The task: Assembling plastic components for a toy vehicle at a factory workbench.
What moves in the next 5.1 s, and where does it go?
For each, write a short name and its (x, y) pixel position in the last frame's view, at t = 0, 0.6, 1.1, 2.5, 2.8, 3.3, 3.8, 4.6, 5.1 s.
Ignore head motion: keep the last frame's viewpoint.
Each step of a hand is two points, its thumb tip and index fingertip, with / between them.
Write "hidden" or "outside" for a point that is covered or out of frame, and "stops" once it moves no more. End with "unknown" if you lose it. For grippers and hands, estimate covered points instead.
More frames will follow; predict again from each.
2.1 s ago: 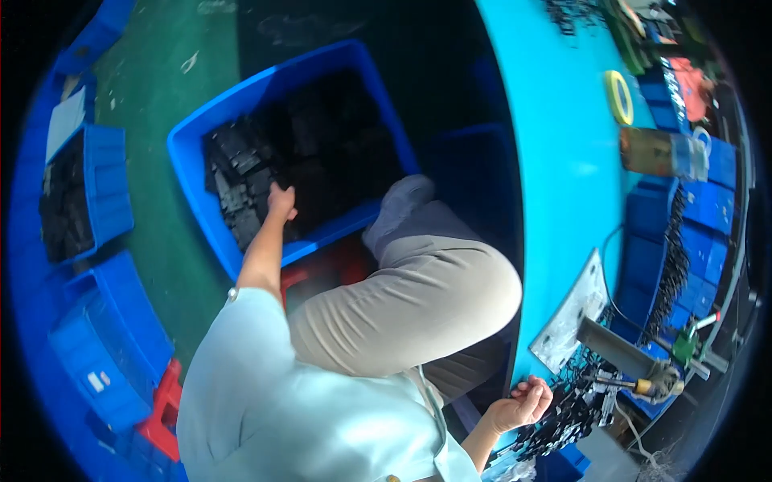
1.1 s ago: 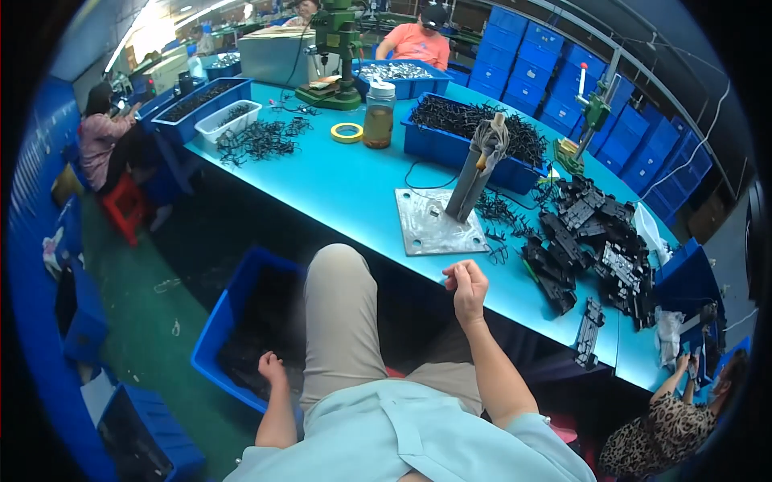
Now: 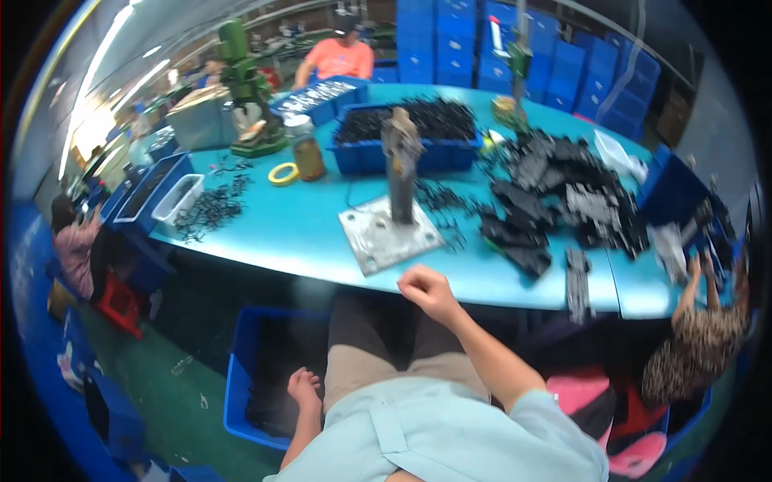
black plastic toy car chassis: (578, 284) (577, 278) (592, 278) (379, 309) (385, 317) (323, 296) (323, 288) stops
small thin black plastic clip: hidden hidden hidden hidden hidden hidden (453, 244) (463, 256) (459, 270)
left hand: (306, 373)/(304, 368) (352, 339)/(351, 344) (356, 345)/(357, 349) (367, 312)/(366, 287) (373, 323)/(376, 313) (313, 320)/(311, 316) (314, 309)/(312, 301) (319, 306)/(320, 301) (315, 304)/(319, 299)
right hand: (405, 289)/(404, 288) (578, 284)/(590, 286) (589, 292)/(598, 285) (410, 309)/(402, 306) (413, 298)/(407, 292) (471, 262)/(466, 239) (464, 230)/(465, 228) (466, 246)/(468, 254) (463, 261)/(470, 255)

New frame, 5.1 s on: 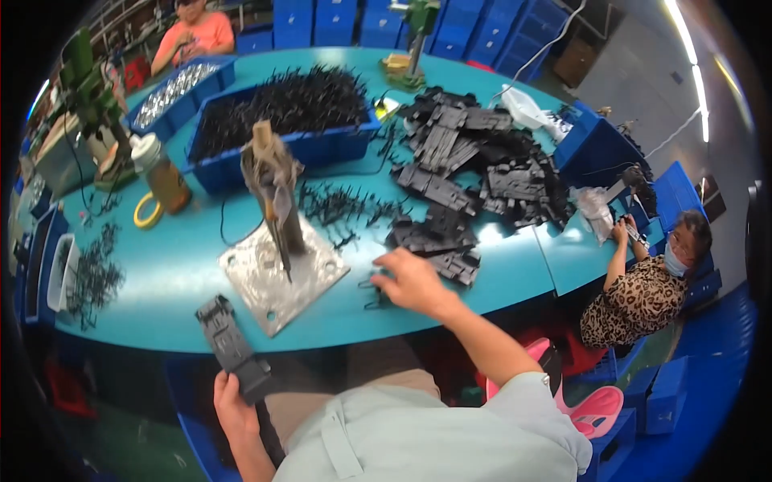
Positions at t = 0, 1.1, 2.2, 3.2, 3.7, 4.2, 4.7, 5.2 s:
black plastic toy car chassis: (234, 348) (282, 319) (393, 297) (390, 279) (372, 285) (391, 279) (404, 275) (326, 297)
small thin black plastic clip: (375, 292) (398, 295) (393, 333) (388, 318) (376, 329) (399, 330) hidden hidden
left hand: (232, 375)/(233, 363) (286, 384)/(272, 375) (376, 327)/(379, 317) (380, 312)/(374, 312) (358, 311)/(356, 308) (377, 314)/(374, 308) (393, 322)/(390, 316) (331, 340)/(331, 317)
right hand: (377, 280)/(383, 267) (408, 300)/(408, 292) (403, 339)/(403, 329) (397, 332)/(397, 320) (432, 297)/(435, 285) (411, 316)/(409, 309) (409, 317)/(407, 310) (346, 335)/(347, 329)

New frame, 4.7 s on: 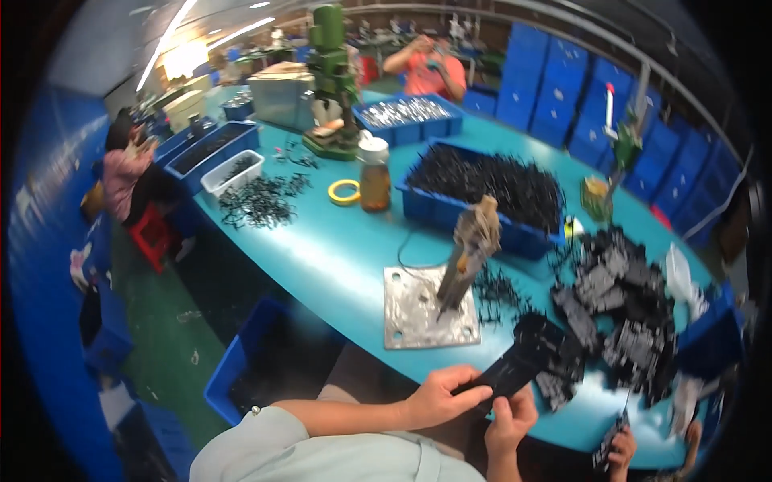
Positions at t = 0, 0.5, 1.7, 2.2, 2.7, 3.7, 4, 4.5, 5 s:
black plastic toy car chassis: (516, 365) (455, 345) (348, 333) (392, 354) (447, 382) (448, 369) (451, 366) (456, 338) (458, 332)
small thin black plastic clip: hidden hidden hidden hidden hidden (425, 372) (431, 369) (438, 339) (442, 331)
left hand: (485, 394)/(485, 388) (434, 376)/(446, 361) (342, 358)/(344, 360) (368, 376)/(365, 360) (406, 412)/(420, 385) (400, 358)/(408, 364) (407, 351)/(416, 364) (418, 318)/(423, 334) (421, 310)/(427, 325)
right hand: (497, 398)/(499, 393) (446, 381)/(450, 377) (356, 372)/(365, 362) (369, 390)/(375, 373) (417, 407)/(424, 382) (435, 391)/(430, 386) (439, 386)/(430, 377) (448, 351)/(439, 344) (451, 342)/(442, 336)

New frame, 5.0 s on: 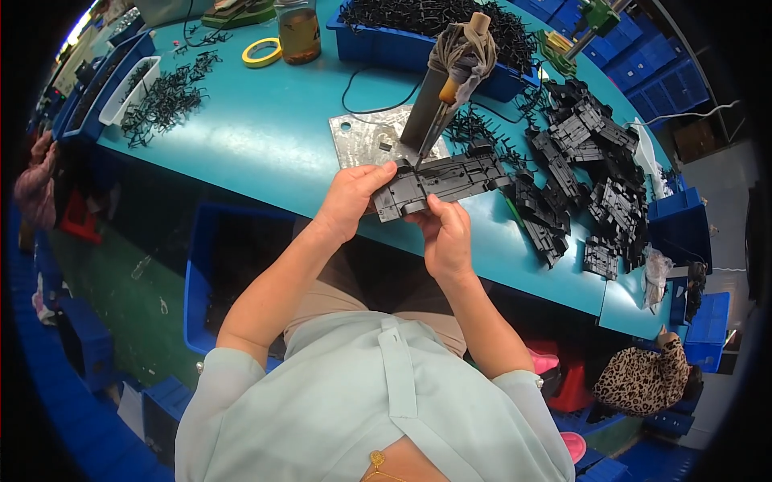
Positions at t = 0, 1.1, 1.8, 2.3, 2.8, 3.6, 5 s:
black plastic toy car chassis: (439, 183) (433, 182) (433, 182) (432, 181) (435, 184) (428, 175) (425, 173)
left hand: (390, 162)/(398, 179) (389, 159)/(396, 177) (389, 157)/(395, 177) (388, 157)/(393, 176) (387, 158)/(393, 175) (379, 153)/(387, 167) (377, 150)/(389, 161)
right hand: (434, 197)/(420, 191) (432, 191)/(420, 194) (433, 192)/(419, 194) (431, 191)/(420, 193) (430, 194)/(419, 195) (430, 186)/(420, 184) (427, 182)/(417, 179)

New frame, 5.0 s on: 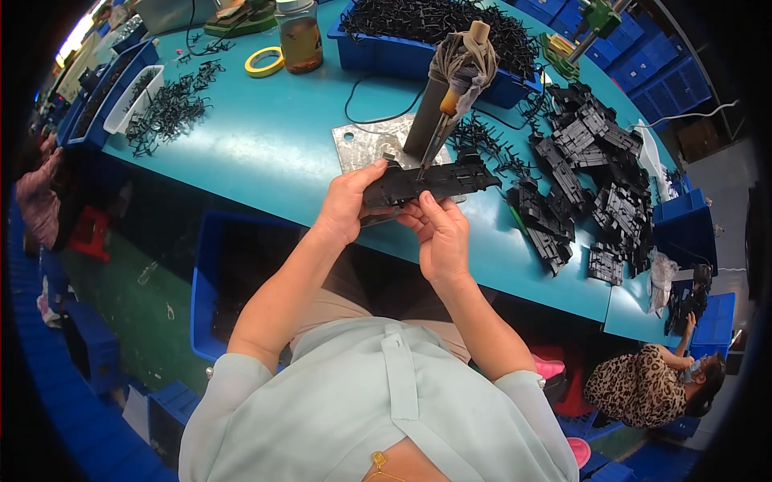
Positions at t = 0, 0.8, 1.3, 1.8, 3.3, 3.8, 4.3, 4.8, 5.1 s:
right hand: (430, 192)/(420, 189) (428, 192)/(421, 189) (429, 205)/(423, 203) (428, 205)/(421, 210) unknown

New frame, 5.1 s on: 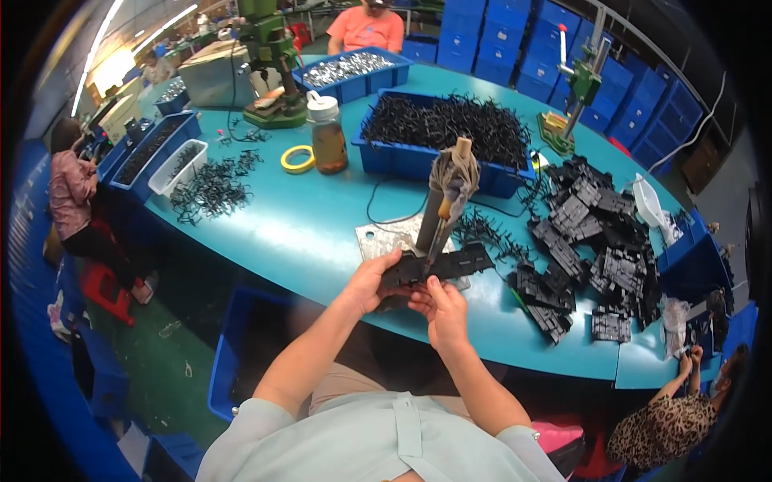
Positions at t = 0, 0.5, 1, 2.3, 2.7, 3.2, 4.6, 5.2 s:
black plastic toy car chassis: (434, 268) (458, 311) (468, 333) (439, 357) (438, 359) (438, 359) (433, 361) (428, 359)
left hand: (397, 251)/(411, 258) (421, 308)/(428, 307) (425, 301)/(439, 310) (440, 315)/(441, 316) (439, 322)/(441, 320) (437, 323)/(442, 320) (432, 325)/(437, 323) (426, 322)/(430, 321)
right hand: (434, 278)/(426, 281) (455, 324)/(453, 323) (473, 334)/(472, 325) (468, 323)/(465, 329) (467, 327)/(469, 331) (465, 328)/(467, 333) (459, 328)/(462, 335) (456, 332)/(463, 327)

